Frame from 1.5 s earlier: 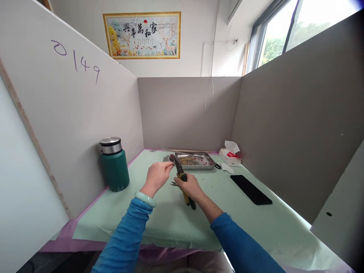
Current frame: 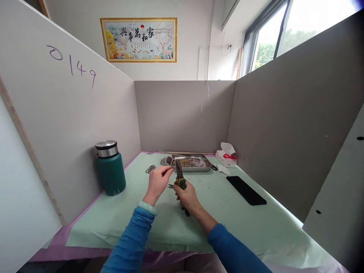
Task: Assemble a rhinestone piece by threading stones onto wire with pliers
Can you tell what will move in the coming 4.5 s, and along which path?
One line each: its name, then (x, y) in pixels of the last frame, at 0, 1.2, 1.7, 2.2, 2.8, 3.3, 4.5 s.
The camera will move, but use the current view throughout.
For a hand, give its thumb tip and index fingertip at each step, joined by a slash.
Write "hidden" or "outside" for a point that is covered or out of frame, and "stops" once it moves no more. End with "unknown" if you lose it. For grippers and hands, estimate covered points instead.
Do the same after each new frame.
large yellow and green pliers: (181, 180) (179, 173) (178, 173) (176, 175) (177, 179) (179, 185) (207, 189)
small rhinestone piece on wire: (173, 168) hidden hidden hidden hidden (168, 167) (174, 184)
left hand: (172, 169)/(174, 169) (190, 178)/(186, 177) (189, 181)/(186, 180) (182, 176)/(173, 171) (169, 169)/(170, 171) (167, 166)/(170, 170) (174, 183)/(176, 188)

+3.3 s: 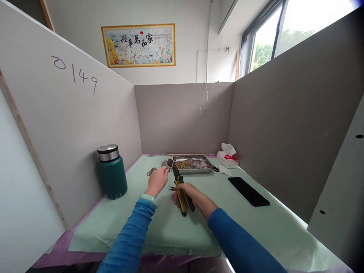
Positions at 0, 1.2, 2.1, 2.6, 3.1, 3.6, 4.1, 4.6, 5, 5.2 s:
large yellow and green pliers: (180, 187) (208, 191) stops
small black needle-nose pliers: (173, 189) (173, 189) (173, 189) (173, 189) (175, 188) (177, 188) (178, 187) (181, 180) (176, 188) (174, 188)
small rhinestone piece on wire: (169, 169) (175, 187) (176, 189) (176, 188) (176, 188) (179, 188) (172, 185) stops
left hand: (168, 169)/(170, 173) (175, 186)/(177, 190) (175, 188)/(177, 194) (175, 188)/(176, 193) (177, 185)/(176, 193) (180, 188)/(178, 195) (171, 182)/(174, 184) (173, 182)/(174, 186) (171, 183)/(171, 186) (171, 183)/(171, 186)
right hand: (176, 188)/(175, 195) (188, 188)/(189, 188) (236, 187)/(248, 185) (236, 186)/(245, 184) (179, 188)/(176, 190) (181, 188)/(180, 191) (181, 189)/(184, 184) (185, 182)/(183, 184) (180, 191)/(178, 188) (180, 192)/(177, 190)

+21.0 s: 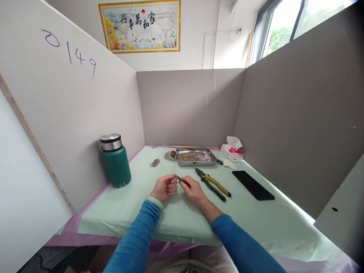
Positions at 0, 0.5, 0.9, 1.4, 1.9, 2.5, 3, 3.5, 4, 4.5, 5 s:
left hand: (175, 175)/(172, 182) (177, 175)/(175, 181) (178, 175)/(179, 179) (177, 174)/(179, 178) (177, 174)/(179, 177) (177, 174)/(180, 176) (177, 172)/(178, 177) (177, 173)/(176, 179) (177, 174)/(176, 180) (178, 175)/(180, 176) (177, 173)/(180, 175)

